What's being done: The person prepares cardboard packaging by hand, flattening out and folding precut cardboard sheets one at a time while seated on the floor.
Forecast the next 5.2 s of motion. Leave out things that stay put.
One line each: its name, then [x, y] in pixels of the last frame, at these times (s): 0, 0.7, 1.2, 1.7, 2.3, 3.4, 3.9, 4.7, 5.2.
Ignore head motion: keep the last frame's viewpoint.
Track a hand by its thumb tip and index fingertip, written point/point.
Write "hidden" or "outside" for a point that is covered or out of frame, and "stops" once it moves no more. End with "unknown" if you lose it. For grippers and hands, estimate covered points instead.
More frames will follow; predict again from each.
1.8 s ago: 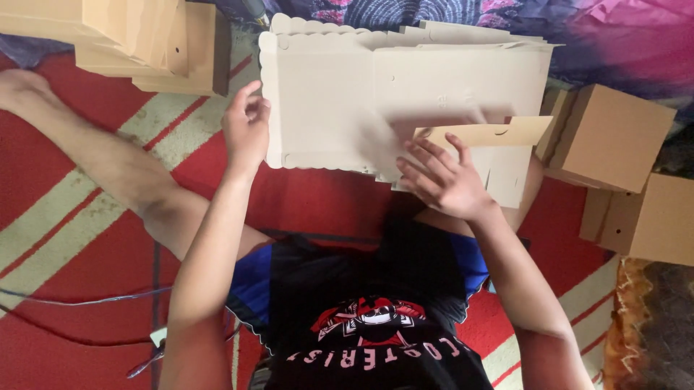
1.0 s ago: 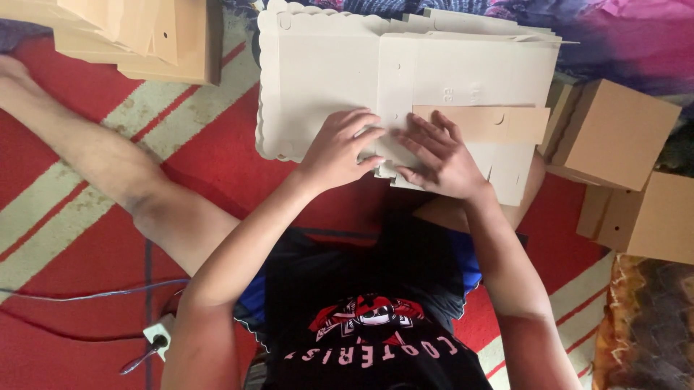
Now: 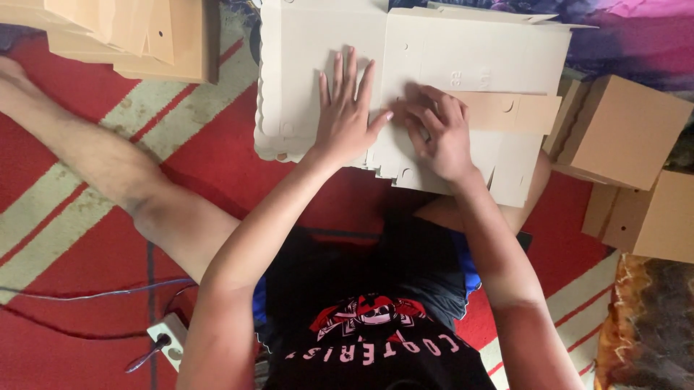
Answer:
left hand: [393, 111]/[372, 59] [402, 125]/[391, 10] [404, 113]/[398, 31] [401, 119]/[394, 29] [399, 118]/[394, 28] [403, 109]/[395, 32] stops
right hand: [408, 120]/[407, 106] [407, 119]/[406, 101] [407, 122]/[412, 95] [402, 117]/[409, 86] [411, 118]/[408, 95] stops

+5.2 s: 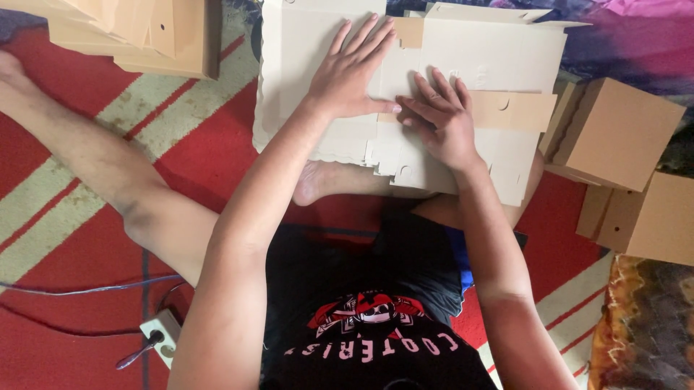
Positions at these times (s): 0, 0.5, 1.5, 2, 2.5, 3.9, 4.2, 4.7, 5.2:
precut cardboard box sheet: [407, 86] [406, 85] [407, 85] [404, 86] [405, 87] [454, 73] [449, 73] stops
left hand: [400, 110]/[394, 33] [400, 110]/[394, 34] [402, 107]/[394, 31] [400, 108]/[393, 29] [402, 107]/[392, 31] [429, 103]/[442, 58] [382, 154]/[404, 107] [383, 116]/[395, 90] [386, 114]/[398, 78]
right hand: [405, 118]/[402, 96] [405, 119]/[403, 93] [423, 121]/[438, 80] [447, 121]/[481, 72] [449, 122]/[481, 73] [429, 144]/[436, 119] [426, 146]/[434, 118] [430, 137]/[430, 113] [421, 145]/[412, 122]

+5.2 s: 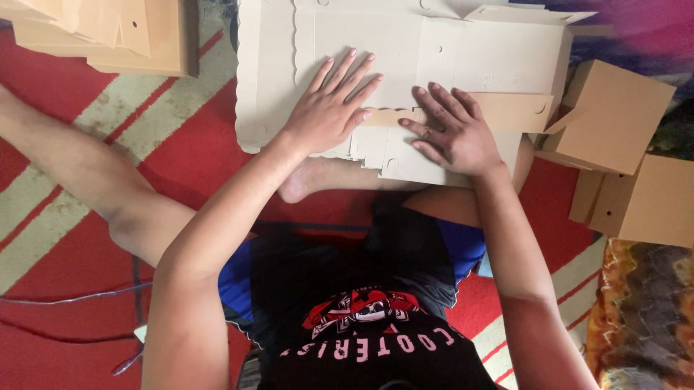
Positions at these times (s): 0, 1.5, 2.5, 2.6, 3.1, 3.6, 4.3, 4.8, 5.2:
left hand: [372, 112]/[383, 74] [373, 116]/[381, 74] [399, 124]/[404, 56] [390, 125]/[398, 58] [351, 123]/[363, 63] [329, 126]/[337, 62] [321, 126]/[321, 60] [345, 124]/[328, 50] [398, 128]/[361, 39]
right hand: [410, 142]/[399, 120] [415, 130]/[407, 119] stops

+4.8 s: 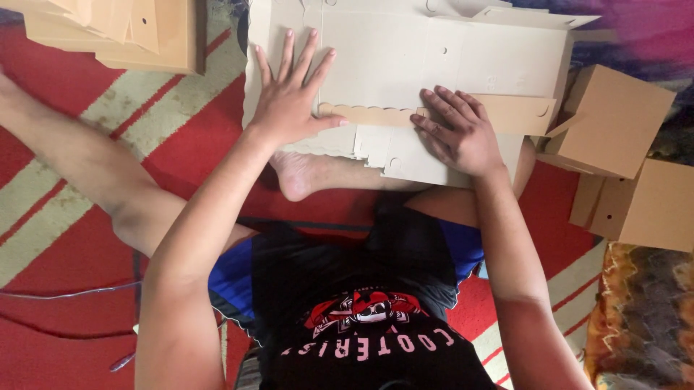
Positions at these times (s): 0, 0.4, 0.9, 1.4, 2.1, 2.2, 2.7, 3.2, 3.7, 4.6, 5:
left hand: [349, 121]/[334, 47] [402, 127]/[367, 37] [425, 126]/[419, 45] [386, 120]/[393, 59] [361, 110]/[357, 48] [356, 109]/[353, 47] [359, 116]/[334, 38] [369, 120]/[345, 39] stops
right hand: [420, 127]/[412, 117] [419, 127]/[412, 117] [422, 128]/[415, 110] [421, 129]/[414, 110] [421, 130]/[413, 113] [420, 130]/[414, 112] [418, 129]/[415, 111] [359, 152]/[357, 100] [356, 131]/[340, 89] [366, 139]/[371, 91] [404, 156]/[388, 122]

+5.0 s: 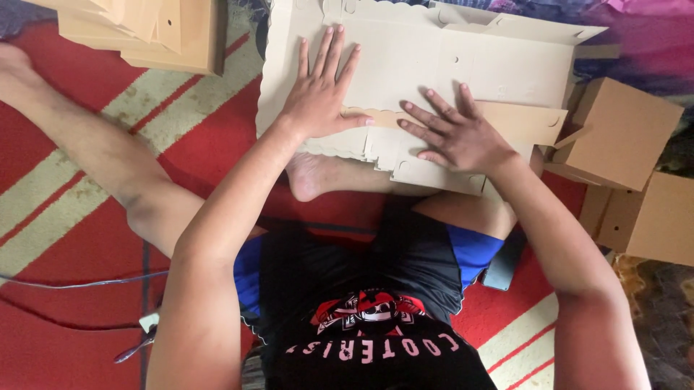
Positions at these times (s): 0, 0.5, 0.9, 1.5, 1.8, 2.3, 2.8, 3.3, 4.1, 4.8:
precut cardboard box sheet: [442, 78] [444, 79] [444, 77] [442, 78] [442, 78] [445, 85] [459, 90] [459, 91] [456, 79] [451, 80]
left hand: [376, 123]/[358, 43] [378, 120]/[358, 44] [379, 110]/[359, 43] [374, 109]/[355, 47] [363, 110]/[317, 56] [355, 118]/[327, 66] [365, 125]/[367, 82] [381, 124]/[367, 127] [368, 136]/[358, 99] [373, 148]/[367, 108]
right hand: [412, 156]/[397, 121] [395, 150]/[373, 120] [405, 135]/[379, 99] [397, 121]/[387, 81] [397, 125]/[386, 86] [393, 133]/[382, 95] [401, 136]/[389, 99] [403, 135]/[392, 99] [402, 130]/[395, 95] [401, 128]/[389, 96]

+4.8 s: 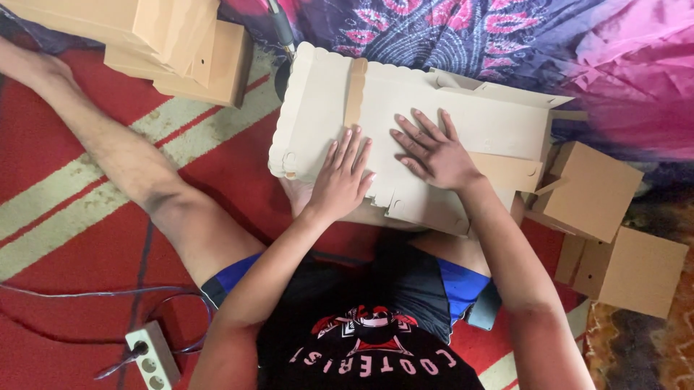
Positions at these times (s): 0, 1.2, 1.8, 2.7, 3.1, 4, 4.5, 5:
left hand: [374, 176]/[372, 141] [352, 202]/[356, 171] [348, 197]/[354, 172] [349, 199]/[353, 171] [349, 200]/[352, 170] [350, 199]/[353, 171] [351, 200]/[354, 170] [348, 176]/[351, 152]
right hand: [401, 161]/[391, 132] [361, 164]/[348, 133] [345, 130]/[348, 90] [338, 128]/[352, 85] [336, 137]/[348, 92] [340, 118]/[350, 78] [358, 165]/[360, 127] [398, 191]/[396, 167]

